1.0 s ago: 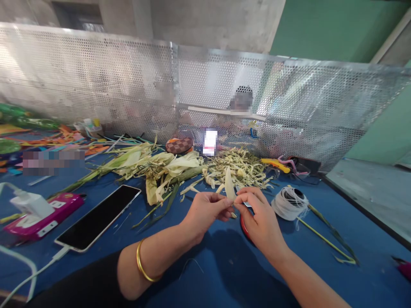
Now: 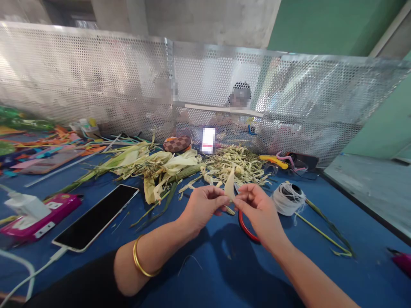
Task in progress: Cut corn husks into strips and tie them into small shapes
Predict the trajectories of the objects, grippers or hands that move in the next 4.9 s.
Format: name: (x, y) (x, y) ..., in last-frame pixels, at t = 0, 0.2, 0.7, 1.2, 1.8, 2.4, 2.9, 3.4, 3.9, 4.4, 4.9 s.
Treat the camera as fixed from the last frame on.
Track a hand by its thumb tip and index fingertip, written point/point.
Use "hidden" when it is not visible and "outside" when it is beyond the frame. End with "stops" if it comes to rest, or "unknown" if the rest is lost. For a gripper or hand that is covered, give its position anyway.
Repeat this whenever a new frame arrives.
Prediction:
pale corn husk strip: (230, 187) (227, 185) (228, 185) (231, 188) (232, 188) (230, 189) (227, 187) (228, 191) (231, 190) (235, 188) (238, 194)
left hand: (232, 198)/(228, 201) (232, 198)/(225, 200) (229, 202)/(228, 202) (234, 198)/(229, 202) (233, 199)/(234, 204) (231, 199)/(232, 204) (228, 198)/(229, 205) (229, 203)/(227, 206) (233, 201)/(232, 210) (234, 200)/(235, 210) (241, 206)/(236, 212)
right hand: (234, 199)/(238, 192) (235, 201)/(234, 198) (238, 202)/(228, 198) (237, 200)/(233, 203) (235, 199)/(234, 203) (234, 199)/(235, 201) (234, 203)/(230, 202) (234, 203)/(228, 206) (237, 200)/(233, 204) (234, 198)/(239, 190) (233, 203)/(237, 197)

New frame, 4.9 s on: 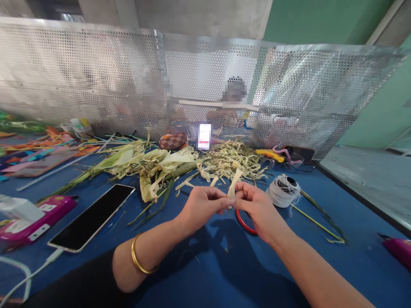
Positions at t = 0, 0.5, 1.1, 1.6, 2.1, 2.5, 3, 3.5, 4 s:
pale corn husk strip: (232, 188) (223, 181) (223, 182) (226, 183) (223, 180) (224, 182) stops
left hand: (235, 200)/(231, 206) (228, 189)/(223, 200) (228, 192)/(224, 199) (226, 191)/(224, 197) (223, 191)/(220, 199) (226, 195)/(224, 200) (228, 190)/(225, 200) (225, 193)/(222, 202) (228, 192)/(223, 199)
right hand: (228, 198)/(232, 191) (230, 194)/(232, 190) (229, 193)/(230, 198) (227, 195)/(230, 196) (228, 198)/(224, 195) (229, 196)/(225, 199) (227, 194)/(228, 199) (231, 197)/(222, 200) (229, 194)/(228, 199)

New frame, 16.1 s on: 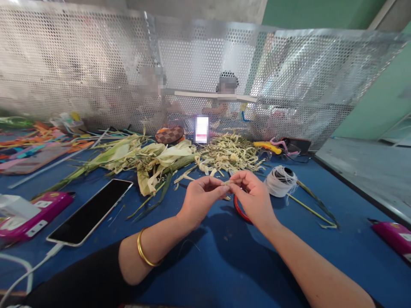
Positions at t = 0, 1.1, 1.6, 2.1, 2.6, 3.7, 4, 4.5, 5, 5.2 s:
pale corn husk strip: (227, 184) (225, 185) (226, 181) (227, 187) (226, 187) (227, 196) (226, 195) (225, 195) (221, 181) (222, 182)
scissors with red and yellow handles: (240, 208) (240, 208) (240, 208) (240, 208) (240, 208) (240, 208) (240, 208) (240, 208) (245, 198) (249, 210)
left hand: (230, 186)/(226, 188) (226, 184)/(226, 188) (225, 181)/(223, 185) (228, 183)/(226, 188) (227, 185)/(225, 190) (229, 195)/(229, 195) (226, 191)/(225, 192) (225, 195)/(227, 196) (222, 184)/(225, 189) (222, 186)/(225, 191)
right hand: (229, 184)/(230, 182) (229, 185)/(228, 186) (231, 176)/(229, 174) (226, 183)/(227, 188) (227, 184)/(227, 188) (225, 190)/(227, 195) (224, 189)/(225, 188) (223, 190)/(225, 197) (254, 206)/(254, 201) (264, 225)/(255, 210)

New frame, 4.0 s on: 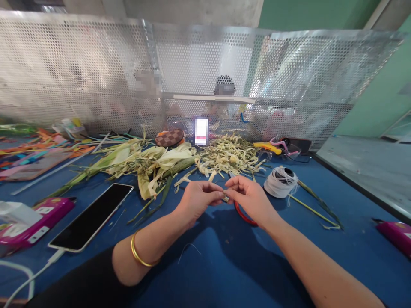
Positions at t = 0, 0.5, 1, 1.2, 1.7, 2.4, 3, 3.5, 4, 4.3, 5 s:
pale corn husk strip: (226, 198) (226, 198) (221, 183) (222, 184) (226, 189) (226, 191) (227, 194) (228, 191) (244, 194) (232, 191) (226, 184)
scissors with red and yellow handles: (241, 211) (241, 211) (245, 200) (250, 212) (268, 241) stops
spool of white thread: (281, 182) (281, 182) (281, 182) (281, 182) (281, 182) (281, 182) (281, 182) (289, 181) (276, 184) (268, 182) (279, 180)
left hand: (226, 193)/(225, 194) (225, 198)/(227, 198) (222, 186)/(225, 191) (222, 188)/(226, 193) (225, 192)/(228, 197) (230, 194)/(229, 199) (231, 197)/(230, 203) (234, 196)/(232, 201) (245, 197)/(244, 201) (234, 194)/(235, 199) (224, 188)/(227, 190)
right hand: (224, 191)/(225, 190) (223, 193)/(225, 199) (255, 208)/(256, 203) (266, 227)/(256, 212) (263, 189)/(261, 190) (261, 190)/(258, 192) (254, 188)/(252, 191) (252, 192)/(247, 195) (239, 234)/(236, 240) (261, 176)/(277, 171) (270, 221)/(267, 205)

